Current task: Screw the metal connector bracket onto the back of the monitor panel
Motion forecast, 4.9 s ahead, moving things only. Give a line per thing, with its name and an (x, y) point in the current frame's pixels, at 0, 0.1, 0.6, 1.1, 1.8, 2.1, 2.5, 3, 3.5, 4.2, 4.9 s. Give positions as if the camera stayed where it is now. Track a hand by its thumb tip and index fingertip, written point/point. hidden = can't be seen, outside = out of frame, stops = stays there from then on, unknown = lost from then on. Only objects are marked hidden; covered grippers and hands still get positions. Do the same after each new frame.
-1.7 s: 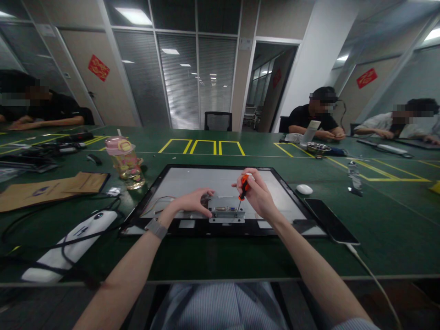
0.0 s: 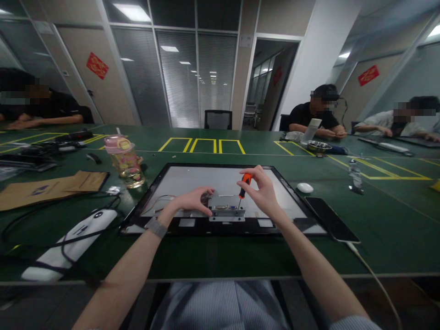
right hand: (239, 183)/(239, 174) (240, 182)/(242, 176) (242, 184)/(239, 179) (248, 181)/(244, 182) (250, 177)/(243, 174) (252, 180)/(246, 177) (251, 179)/(245, 176) (254, 178)/(247, 175) (255, 178)/(248, 178) (246, 184)/(241, 175) (242, 187)/(239, 175)

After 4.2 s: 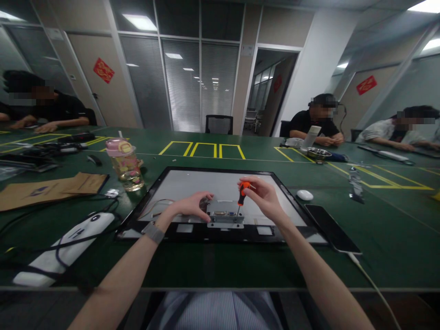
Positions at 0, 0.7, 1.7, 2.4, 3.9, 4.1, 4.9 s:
right hand: (245, 190)/(241, 181) (241, 193)/(239, 181) (247, 191)/(243, 186) (246, 191)/(241, 184) (252, 183)/(245, 184) (251, 184)/(244, 181) (247, 185)/(243, 177)

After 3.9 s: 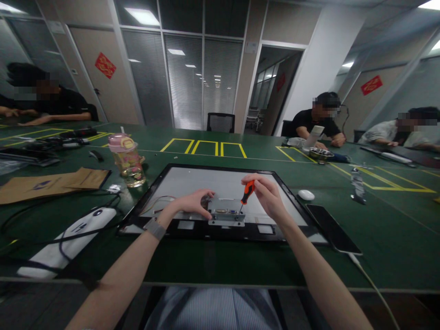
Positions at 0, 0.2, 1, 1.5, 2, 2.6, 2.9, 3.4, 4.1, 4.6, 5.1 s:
right hand: (255, 182)/(247, 183) (253, 183)/(247, 179) (250, 183)/(245, 176) (248, 185)/(243, 177) (248, 185)/(247, 182) (252, 184)/(247, 183) (253, 185)/(250, 188) (250, 191)/(244, 187) (247, 190)/(245, 184) (250, 186)/(244, 179) (246, 189)/(243, 182)

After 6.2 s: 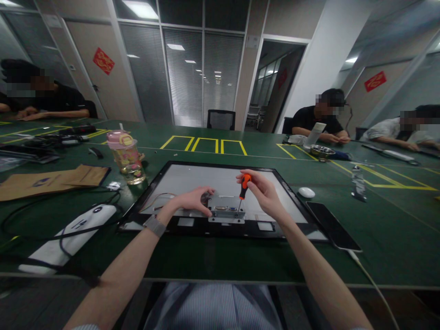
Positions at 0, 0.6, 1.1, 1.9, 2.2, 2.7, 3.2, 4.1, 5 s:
right hand: (249, 183)/(242, 173) (243, 187)/(244, 179) (248, 185)/(242, 172) (243, 188)/(242, 176) (243, 190)/(241, 177) (249, 183)/(243, 172) (250, 183)/(244, 175) (247, 187)/(245, 176) (249, 184)/(245, 170)

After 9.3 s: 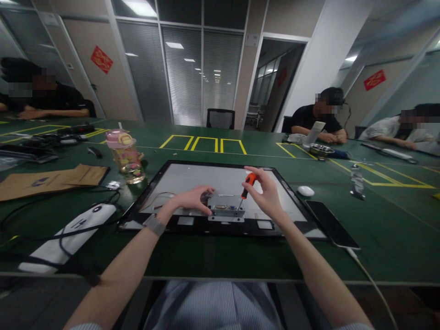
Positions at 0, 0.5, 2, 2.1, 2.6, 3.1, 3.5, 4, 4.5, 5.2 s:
right hand: (245, 183)/(245, 169) (248, 182)/(244, 169) (251, 181)/(245, 175) (252, 179)/(244, 172) (252, 180)/(245, 174) (254, 179)/(245, 176) (255, 177)/(247, 175) (254, 179)/(247, 178) (247, 182)/(244, 175) (252, 180)/(246, 170)

